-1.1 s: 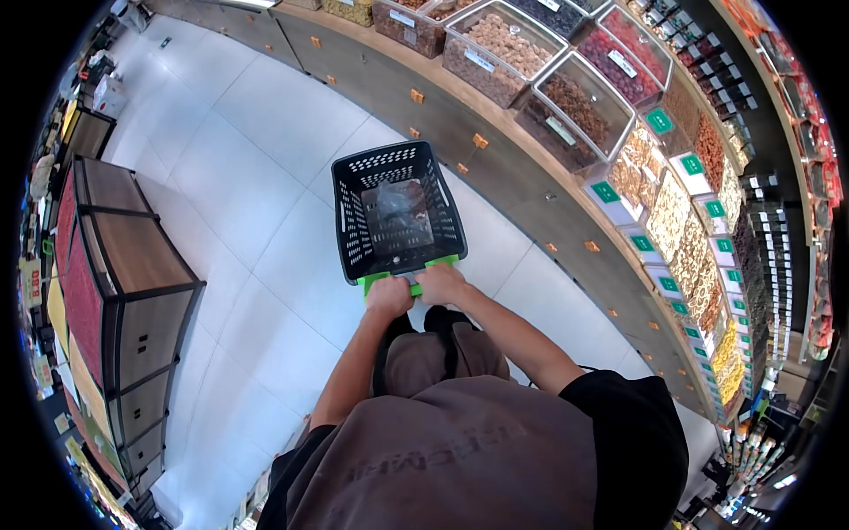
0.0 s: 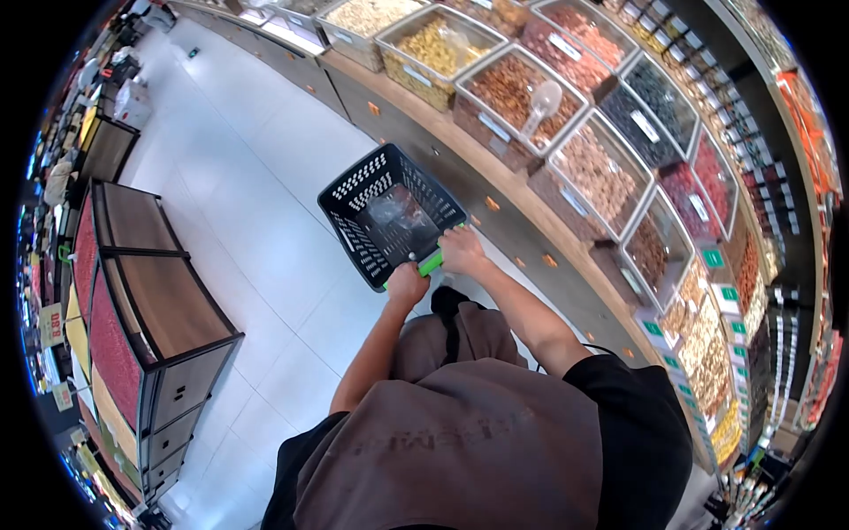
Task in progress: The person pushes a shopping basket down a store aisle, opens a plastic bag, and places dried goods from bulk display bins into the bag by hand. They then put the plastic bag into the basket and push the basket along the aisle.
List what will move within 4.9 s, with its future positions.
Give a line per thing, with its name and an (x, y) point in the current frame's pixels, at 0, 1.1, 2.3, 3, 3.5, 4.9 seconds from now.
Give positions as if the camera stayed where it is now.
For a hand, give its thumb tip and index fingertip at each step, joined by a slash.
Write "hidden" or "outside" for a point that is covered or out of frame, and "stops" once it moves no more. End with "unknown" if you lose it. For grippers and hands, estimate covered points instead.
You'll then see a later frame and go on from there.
black shopping basket with green handle: (391, 216) (314, 131) (282, 84) (290, 86) (293, 82) (240, 77)
left hand: (424, 274)/(417, 274) (323, 183)/(320, 188) (291, 124)/(290, 129) (307, 126)/(303, 133) (300, 126)/(295, 129) (248, 95)/(246, 104)
right hand: (446, 258)/(449, 249) (353, 156)/(356, 152) (313, 95)/(314, 92) (324, 91)/(324, 89) (322, 94)/(324, 94) (247, 92)/(244, 70)

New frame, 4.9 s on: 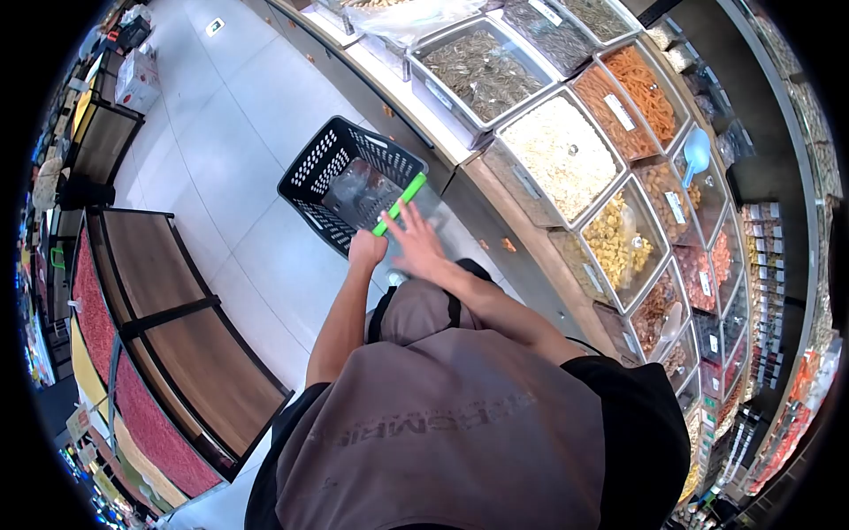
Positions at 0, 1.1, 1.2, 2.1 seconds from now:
black shopping basket with green handle: (352, 185) (303, 163) (304, 159) (330, 93)
left hand: (380, 236)/(370, 241) (368, 160)/(363, 148) (368, 150)/(362, 143) (389, 81)/(386, 89)
right hand: (397, 257)/(388, 212) (363, 156)/(353, 144) (362, 149)/(353, 139) (405, 69)/(402, 54)

